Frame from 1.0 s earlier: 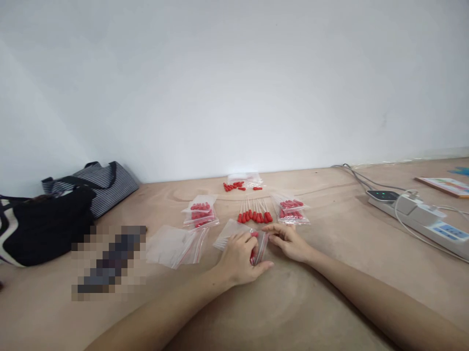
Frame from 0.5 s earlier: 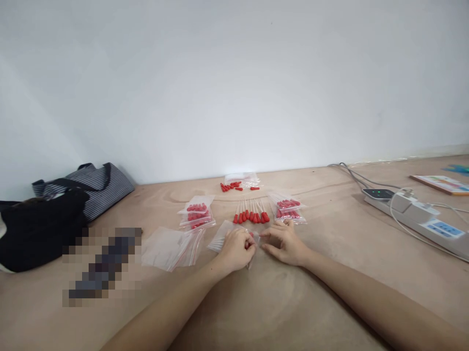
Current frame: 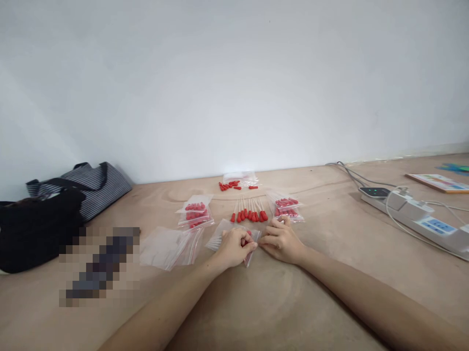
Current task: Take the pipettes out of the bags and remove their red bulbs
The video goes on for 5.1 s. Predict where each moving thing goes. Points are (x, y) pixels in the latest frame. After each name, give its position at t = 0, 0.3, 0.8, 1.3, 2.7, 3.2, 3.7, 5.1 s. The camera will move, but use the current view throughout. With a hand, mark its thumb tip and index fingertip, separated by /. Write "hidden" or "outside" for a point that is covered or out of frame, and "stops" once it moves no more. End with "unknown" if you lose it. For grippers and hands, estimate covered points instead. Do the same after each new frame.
left hand: (254, 244)/(249, 253) (254, 243)/(250, 249) (250, 238)/(249, 246) (247, 243)/(256, 246) (248, 243)/(250, 249) (250, 245)/(253, 250) (246, 241)/(250, 246) (235, 253)/(238, 236)
right hand: (262, 241)/(261, 245) (257, 242)/(260, 243) (256, 243)/(257, 248) (261, 243)/(260, 250) (262, 246)/(259, 254) (259, 245)/(257, 251) (261, 247)/(258, 252) (248, 258)/(251, 245)

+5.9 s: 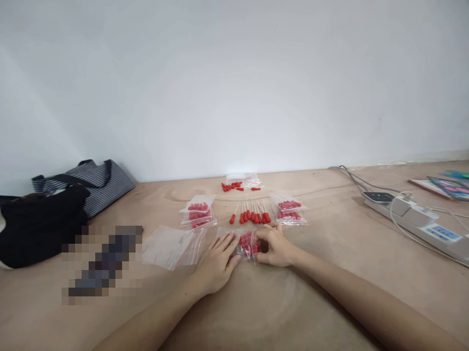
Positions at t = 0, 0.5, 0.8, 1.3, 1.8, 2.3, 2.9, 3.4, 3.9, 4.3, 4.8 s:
bunch of red-bulb pipettes: (245, 250) (258, 244) (263, 245) (264, 248) (286, 249) (285, 209) (267, 209) stops
bunch of red-bulb pipettes: hidden (240, 238) (240, 238) (240, 238) (240, 238) (240, 238) (240, 238) (240, 238) (240, 240) (241, 243) (252, 244)
right hand: (256, 257)/(258, 250) (268, 251)/(264, 246) (270, 244)/(262, 235) (271, 258)/(270, 249) (298, 257)/(297, 255) (287, 217)/(294, 222) (270, 214)/(270, 217) (255, 242)/(253, 237) (254, 250)/(252, 238) (253, 255)/(253, 241) (261, 254)/(261, 248)

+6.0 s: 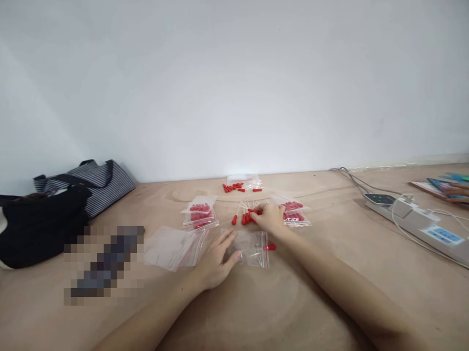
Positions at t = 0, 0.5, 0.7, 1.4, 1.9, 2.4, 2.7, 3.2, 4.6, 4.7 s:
clear zip bag: (241, 249) (241, 249) (241, 249) (241, 249) (241, 249) (241, 249) (241, 249) (240, 245) (168, 242) (168, 242)
pipette with red bulb: (262, 248) (262, 248) (262, 248) (287, 233) (269, 206) (271, 209) stops
left hand: (238, 253)/(237, 235) (234, 225)/(233, 212) (237, 223)/(236, 209) (245, 216)/(238, 208) (242, 215)/(237, 208) (242, 224)/(238, 210) (241, 224)/(240, 211) (246, 272)/(245, 244) (185, 241)/(183, 234) (185, 229)/(182, 227)
right hand: (252, 212)/(253, 216) (251, 218)/(250, 221) (271, 236)/(269, 236) (300, 233)/(306, 237) (266, 208)/(271, 218) (252, 214)/(257, 222) (271, 227)/(276, 235) (260, 244)/(269, 256) stops

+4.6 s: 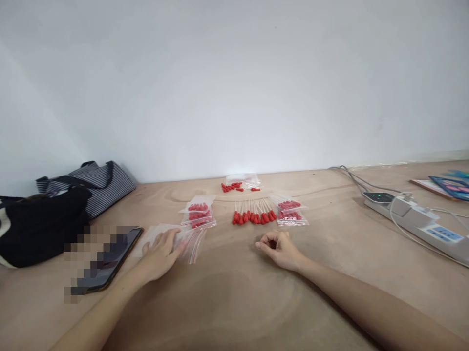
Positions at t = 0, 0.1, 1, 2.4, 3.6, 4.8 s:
clear zip bag: (199, 205) (199, 205) (227, 245) (232, 262) stops
left hand: (183, 240)/(182, 234) (183, 229)/(180, 227) (246, 261)/(239, 270) (250, 238)/(252, 244) (250, 240)/(251, 247) (253, 242)/(251, 250)
right hand: (256, 244)/(265, 252) (256, 243)/(265, 253) (255, 244)/(259, 254) (262, 248)/(259, 248) (256, 250)/(259, 252) (258, 254)/(262, 261)

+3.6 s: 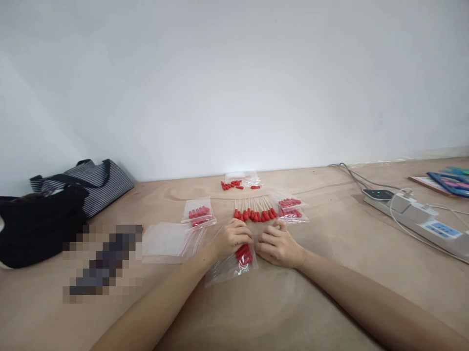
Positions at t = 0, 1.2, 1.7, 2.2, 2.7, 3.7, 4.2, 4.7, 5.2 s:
left hand: (250, 239)/(252, 246) (253, 240)/(251, 248) (251, 239)/(251, 248) (251, 238)/(250, 245) (250, 240)/(246, 246) (243, 280)/(246, 247) stops
right hand: (256, 248)/(260, 250) (259, 252)/(262, 259) (259, 254)/(261, 258) (259, 246)/(260, 251) (259, 244)/(259, 250) (264, 252)/(259, 257) (255, 266)/(249, 251) (251, 264)/(255, 256) (253, 270)/(256, 259)

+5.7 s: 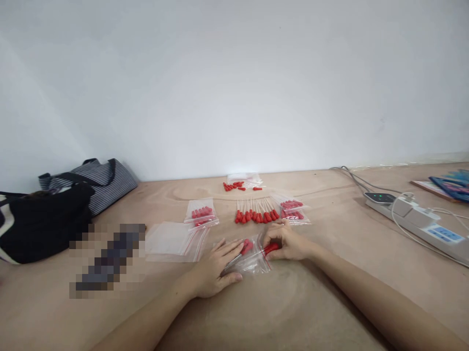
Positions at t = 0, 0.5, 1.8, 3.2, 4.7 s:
bunch of red-bulb pipettes: (262, 253) (273, 248) (250, 210) hidden hidden
left hand: (242, 278)/(248, 245) (237, 276)/(243, 244) (248, 224)/(245, 213) (232, 260)/(237, 241) (236, 269)/(240, 247)
right hand: (265, 262)/(266, 251) (275, 260)/(276, 252) (254, 210)/(257, 207) (263, 244)/(262, 245) (253, 266)/(254, 249)

